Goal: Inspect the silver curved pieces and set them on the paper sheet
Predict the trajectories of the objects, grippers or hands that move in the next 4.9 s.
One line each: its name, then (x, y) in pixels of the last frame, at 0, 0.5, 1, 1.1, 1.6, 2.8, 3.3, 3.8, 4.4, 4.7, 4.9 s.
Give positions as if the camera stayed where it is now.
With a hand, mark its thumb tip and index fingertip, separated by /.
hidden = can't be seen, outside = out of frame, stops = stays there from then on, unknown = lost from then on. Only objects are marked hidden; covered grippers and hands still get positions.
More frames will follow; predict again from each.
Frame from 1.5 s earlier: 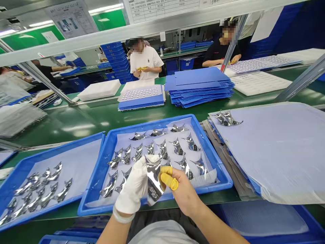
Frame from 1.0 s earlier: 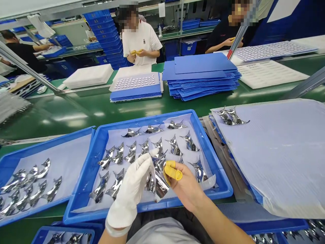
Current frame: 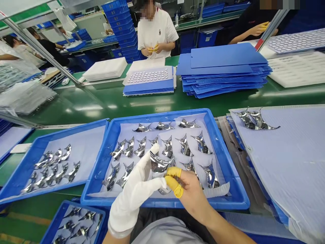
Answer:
silver curved piece: (161, 169) (144, 174) (122, 183) (118, 183) (113, 187) (242, 147) (277, 121) (272, 122) (264, 126) stops
silver curved piece: (118, 150) (118, 150) (118, 150) (118, 150) (118, 150) (118, 150) (118, 150) (118, 150) (114, 144) (131, 176) (135, 178)
left hand: (165, 177)/(156, 146) (145, 170)/(147, 154) (126, 163)/(134, 154) (124, 164)/(130, 154) (124, 167)/(131, 154) unknown
right hand: (164, 178)/(165, 186) (155, 188)/(151, 196) (133, 185)/(138, 192) (129, 186)/(134, 192) (120, 185)/(127, 190) (239, 157)/(235, 158) (271, 118)/(281, 115) (277, 114)/(280, 120) (181, 162)/(176, 157) (132, 176)/(131, 186) (136, 181)/(138, 183)

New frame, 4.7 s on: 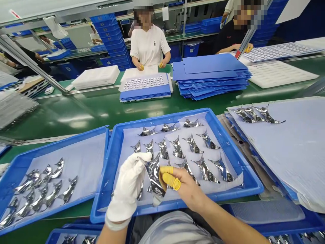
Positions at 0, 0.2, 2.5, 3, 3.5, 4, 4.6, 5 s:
silver curved piece: (155, 178) (158, 179) (160, 194) (160, 195) (162, 189) (162, 185) (159, 186) (163, 179)
left hand: (146, 162)/(146, 156) (146, 163)/(150, 157) (162, 171)/(167, 165) (165, 179)/(163, 165) (158, 168)/(158, 160) (153, 181)/(152, 169) (151, 181)/(149, 167) (156, 177)/(158, 171)
right hand: (160, 176)/(159, 187) (166, 180)/(165, 183) (164, 193)/(170, 197) (166, 192)/(170, 198) (170, 188)/(173, 195) (173, 193)/(170, 198) (171, 191)/(164, 195) (177, 187)/(170, 175)

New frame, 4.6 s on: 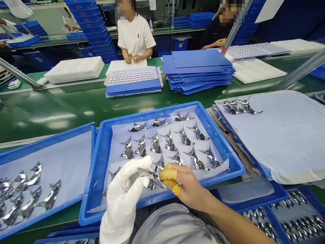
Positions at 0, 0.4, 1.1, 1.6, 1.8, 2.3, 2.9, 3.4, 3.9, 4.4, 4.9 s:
silver curved piece: (152, 178) (157, 171) (167, 163) (173, 159) (176, 159) (170, 171) (159, 175) (159, 176) (161, 178) (161, 179) (164, 181)
small thin stick tool: hidden hidden hidden hidden (210, 124) (191, 156) (169, 168) (167, 171) (168, 174) (168, 175) (172, 174)
left hand: (144, 174)/(142, 159) (149, 170)/(151, 163) (163, 158)/(159, 155) (170, 154)/(166, 152) (174, 155)/(173, 153) (163, 163)/(169, 159) (152, 168)/(158, 164) (155, 168)/(160, 164) (160, 169)/(163, 165) stops
right hand: (165, 181)/(158, 185) (170, 176)/(164, 166) (221, 145)/(218, 147) (206, 128)/(206, 126) (209, 126)/(209, 124) (193, 161)/(184, 156) (174, 171)/(164, 168) (173, 170)/(166, 176) (175, 173)/(166, 180) (176, 176)/(164, 178) (178, 175)/(168, 175)

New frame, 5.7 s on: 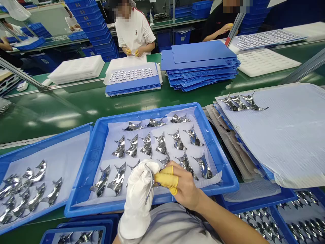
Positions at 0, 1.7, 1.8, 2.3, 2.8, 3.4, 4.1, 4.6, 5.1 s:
silver curved piece: (151, 180) (93, 150) (92, 151) (104, 145) (106, 141) (102, 148) stops
silver curved piece: (119, 147) (119, 147) (119, 147) (119, 147) (119, 147) (121, 148) (99, 150) (142, 183) (147, 179)
left hand: (150, 170)/(153, 168) (105, 139)/(103, 138) (104, 137)/(102, 137) (119, 136)/(115, 134) (116, 140)/(112, 136) (121, 142)/(119, 138) (89, 139)/(99, 134) (136, 163)/(142, 159) (131, 170)/(136, 159)

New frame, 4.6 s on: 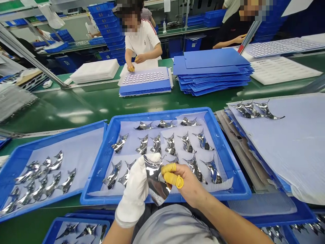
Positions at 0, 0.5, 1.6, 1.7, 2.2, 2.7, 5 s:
silver curved piece: (156, 179) (161, 175) (166, 175) (166, 175) (167, 172) (167, 176) (160, 184)
left hand: (151, 160)/(155, 157) (146, 166)/(150, 156) (149, 163)/(153, 157) (150, 162)/(153, 156) (163, 165)/(154, 147) (154, 164)/(157, 155) unknown
right hand: (162, 175)/(162, 180) (166, 173)/(170, 179) (172, 173)/(174, 183) (172, 173)/(175, 182) (170, 172)/(170, 179) (169, 171)/(172, 179) (161, 182)/(166, 187)

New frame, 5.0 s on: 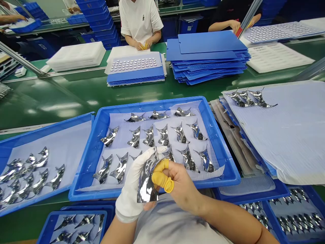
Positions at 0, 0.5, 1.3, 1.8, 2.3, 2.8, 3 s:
silver curved piece: (148, 179) (153, 172) (148, 166) (134, 150) (122, 136) stops
right hand: (149, 176)/(156, 180) (159, 170)/(163, 177) (163, 177)/(156, 182) (158, 160)/(154, 161) (160, 161)/(156, 164) stops

